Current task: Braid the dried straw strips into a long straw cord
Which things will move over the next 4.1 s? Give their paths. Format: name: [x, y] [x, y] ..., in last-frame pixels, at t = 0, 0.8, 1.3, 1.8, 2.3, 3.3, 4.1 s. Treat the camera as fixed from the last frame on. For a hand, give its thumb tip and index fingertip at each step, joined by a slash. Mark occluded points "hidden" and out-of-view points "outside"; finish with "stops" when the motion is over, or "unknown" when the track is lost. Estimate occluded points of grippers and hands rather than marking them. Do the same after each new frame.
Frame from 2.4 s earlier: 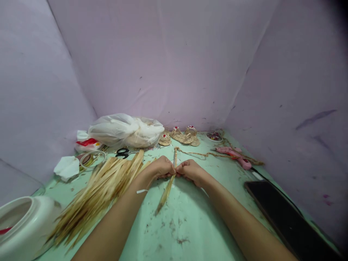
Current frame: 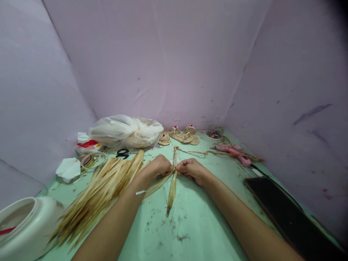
dried straw strip: [157, 186] [155, 193] [158, 213] [190, 210] [194, 211] [216, 205] [226, 203]
left hand: [172, 171]/[169, 172] [171, 172]/[168, 173] [174, 172]/[175, 174] [180, 169]/[175, 171] [186, 171]/[174, 172] [177, 171]/[175, 172] [174, 171]/[171, 170]

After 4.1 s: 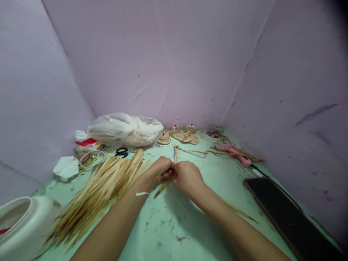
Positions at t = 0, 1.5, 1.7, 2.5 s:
dried straw strip: [226, 204] hidden [189, 189] hidden

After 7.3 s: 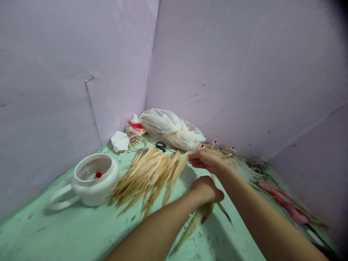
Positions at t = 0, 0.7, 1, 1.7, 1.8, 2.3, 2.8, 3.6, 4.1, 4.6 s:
braided straw cord: [214, 178] [221, 180] [221, 180] [221, 180] [221, 180] [221, 179] [221, 180] [219, 179] [218, 179] [221, 176]
dried straw strip: [192, 227] [194, 220] [195, 221] [197, 218] [197, 218] [195, 219] [196, 221] [195, 220] [182, 211] [236, 247]
dried straw strip: [176, 175] [246, 227] [251, 235] [235, 246] [235, 246] [261, 259] outside [247, 250] [239, 250] [246, 253]
left hand: [218, 198]/[214, 191] [219, 194]/[217, 193] [220, 195]/[218, 195] [220, 195]/[219, 196] [220, 195]/[218, 196] [219, 195]/[218, 197] [218, 195]/[219, 197] [215, 195]/[216, 198] [210, 195]/[210, 195] [224, 199]/[221, 197]
right hand: [190, 157]/[189, 157] [224, 194]/[226, 199] [226, 195]/[229, 201] [221, 192]/[224, 197] [223, 190]/[224, 197] [224, 197]/[223, 197] [220, 200]/[221, 197] [220, 195]/[220, 196] [217, 195]/[217, 197] [222, 197]/[222, 197]

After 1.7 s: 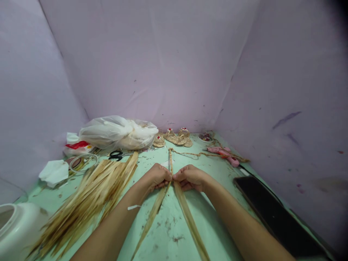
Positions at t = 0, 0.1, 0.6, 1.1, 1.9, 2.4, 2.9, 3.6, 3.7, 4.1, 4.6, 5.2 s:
dried straw strip: [153, 214] [153, 214] [152, 215] [152, 217] [151, 217] [139, 215] [186, 220] [208, 217] [208, 217] [201, 205] [198, 204] [195, 202]
dried straw strip: [189, 218] [189, 219] [206, 217] [210, 219] [198, 216] [194, 219] [196, 220] [205, 210] [205, 210] [204, 200] [179, 210] [142, 224]
left hand: [171, 180]/[170, 181] [172, 179]/[170, 181] [172, 180]/[171, 182] [171, 181]/[170, 183] [168, 182]/[168, 184] [164, 184]/[165, 184] [173, 183]/[172, 182] [169, 181]/[169, 181] [169, 181]/[169, 181] [168, 182]/[168, 183] [165, 179]/[165, 180] [167, 179]/[166, 179]
right hand: [174, 176]/[175, 180] [175, 174]/[175, 180] [176, 179]/[175, 180] [174, 184]/[173, 181] [174, 179]/[174, 181] [172, 180]/[172, 182] [174, 181]/[174, 181] [173, 179]/[172, 181] [174, 179]/[173, 181] [175, 180]/[172, 180] [171, 191]/[165, 185] [167, 179]/[168, 181]

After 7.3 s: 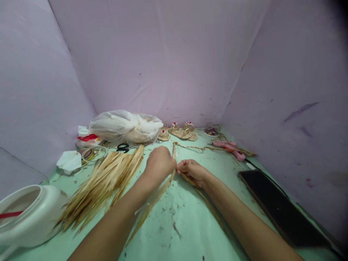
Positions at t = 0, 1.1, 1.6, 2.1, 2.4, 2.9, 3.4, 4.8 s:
braided straw cord: [175, 156] [175, 158] [175, 158] [175, 157] [176, 159] [174, 157] [173, 154] [177, 163]
dried straw strip: [209, 205] hidden hidden [175, 207] [178, 211] [176, 222] [173, 216] [172, 211]
dried straw strip: [152, 207] [161, 188] [152, 192] [151, 192] [157, 187] [177, 205] [204, 230] [202, 221]
left hand: [176, 168]/[177, 168] [176, 173]/[174, 173] [173, 174]/[170, 174] [175, 173]/[172, 174] [173, 177]/[172, 178] [186, 183]/[183, 175] [183, 184]/[181, 181] [120, 173]/[122, 200]
right hand: [177, 171]/[179, 171] [178, 177]/[179, 179] [183, 182]/[178, 182] [177, 172]/[175, 172] [178, 174]/[178, 175] stops

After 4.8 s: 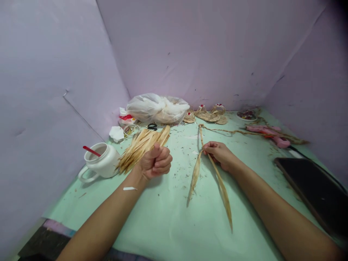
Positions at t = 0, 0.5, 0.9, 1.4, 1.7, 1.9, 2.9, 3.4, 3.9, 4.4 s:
dried straw strip: [195, 178] [195, 178] [194, 178] [194, 177] [189, 177] [189, 176] [187, 174] [177, 171] [190, 174] [204, 177]
dried straw strip: [222, 189] [222, 190] [223, 192] [223, 186] [230, 188] [230, 186] [234, 185] [224, 186] [229, 189] [230, 183]
left hand: [156, 139]/[156, 159] [122, 154]/[131, 161] unknown
right hand: [203, 149]/[204, 150] [203, 150]/[204, 150] [204, 150]/[204, 150] [205, 147]/[204, 146] [207, 151]/[207, 154] [210, 152]/[209, 155] [201, 151]/[203, 153] [202, 152]/[203, 155] [203, 151]/[204, 152] [201, 148]/[204, 153]

